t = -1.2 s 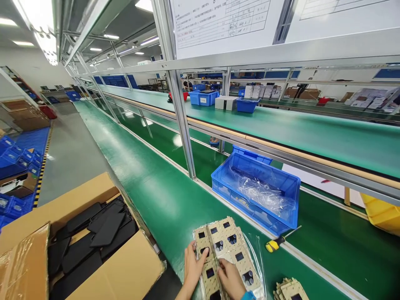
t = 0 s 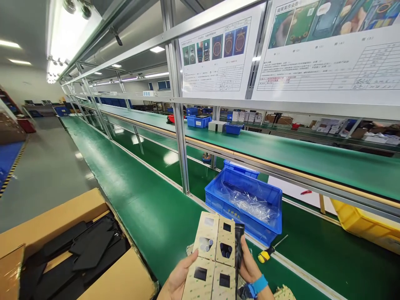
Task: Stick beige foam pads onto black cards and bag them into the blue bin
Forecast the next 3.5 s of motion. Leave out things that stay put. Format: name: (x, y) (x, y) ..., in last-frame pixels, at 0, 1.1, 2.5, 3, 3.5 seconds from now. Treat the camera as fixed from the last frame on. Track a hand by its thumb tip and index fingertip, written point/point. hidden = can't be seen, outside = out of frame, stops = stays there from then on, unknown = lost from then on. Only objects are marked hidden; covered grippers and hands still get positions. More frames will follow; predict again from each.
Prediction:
sheet of beige-backed black cards: (212, 260) (219, 254) (214, 253) (230, 249) (210, 263)
left hand: (199, 250)/(218, 264) (212, 255)/(218, 258) (210, 242)/(219, 244) (221, 266)/(223, 250) (207, 239)/(210, 235)
right hand: (243, 234)/(228, 233) (227, 240)/(223, 233) unknown

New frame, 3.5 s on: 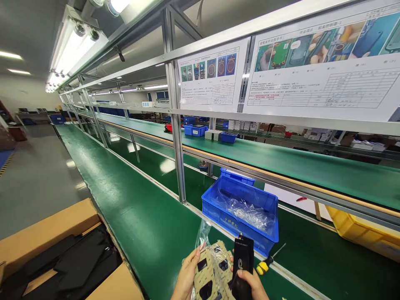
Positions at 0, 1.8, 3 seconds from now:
sheet of beige-backed black cards: (206, 275) outside hidden
clear plastic backing film: (204, 242) (208, 248) (255, 214)
left hand: (203, 249)/(206, 245) (209, 263)/(215, 266) (187, 290)/(183, 278)
right hand: (237, 269)/(232, 258) outside (259, 205)/(263, 206)

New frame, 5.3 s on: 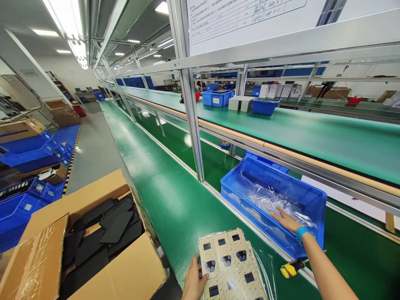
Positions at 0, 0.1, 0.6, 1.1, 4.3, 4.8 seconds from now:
sheet of beige-backed black cards: (229, 268) (229, 268) (227, 267) (229, 267) (222, 251) (218, 253)
left hand: (203, 275)/(198, 254) (206, 274)/(200, 257) (208, 272)/(203, 259) (222, 272)/(218, 263) (216, 250)/(224, 245) (213, 251)/(214, 242)
right hand: (270, 208)/(275, 207) (273, 211)/(276, 207) (244, 268)/(249, 257) (245, 264)/(249, 256) unknown

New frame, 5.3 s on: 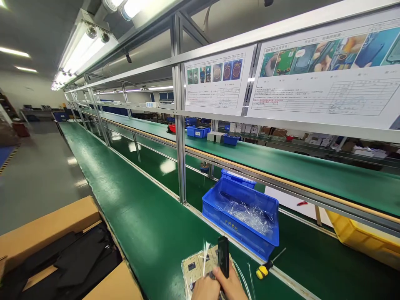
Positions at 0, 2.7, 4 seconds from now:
left hand: (217, 289)/(221, 289) (188, 274)/(185, 258) (214, 266)/(218, 273)

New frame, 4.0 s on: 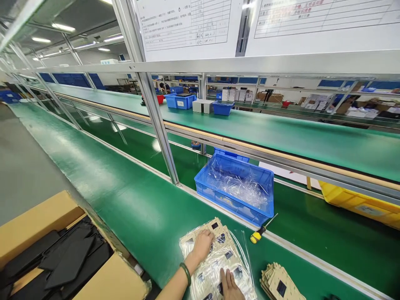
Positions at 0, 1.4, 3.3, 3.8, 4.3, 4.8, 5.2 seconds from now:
sheet of beige-backed black cards: (216, 262) (216, 262) (221, 253) (218, 252) (203, 245) (205, 245) (188, 247)
left hand: (211, 239)/(215, 243) (189, 272)/(184, 259) (206, 250)/(211, 248) (206, 249)/(214, 245) (194, 238)/(202, 230) (197, 235)/(205, 227) (186, 234)/(192, 229)

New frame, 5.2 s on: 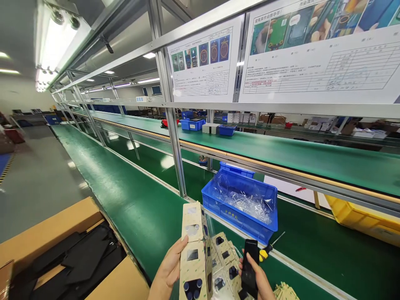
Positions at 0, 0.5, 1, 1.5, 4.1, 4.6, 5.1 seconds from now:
sheet of beige-backed black cards: (194, 253) (212, 254) (220, 260) (195, 257) (224, 262) hidden hidden
clear plastic backing film: hidden hidden hidden (214, 257) (206, 254) (203, 201) (215, 210)
left hand: (194, 236)/(199, 233) (207, 240)/(210, 237) (220, 254)/(224, 252) (197, 241)/(200, 239) (215, 247)/(214, 244) (219, 195)/(219, 196) (222, 218)/(224, 214)
right hand: (243, 254)/(239, 253) (230, 258)/(218, 262) (231, 246)/(225, 243) (246, 252)/(247, 253) (221, 276)/(223, 249) unknown

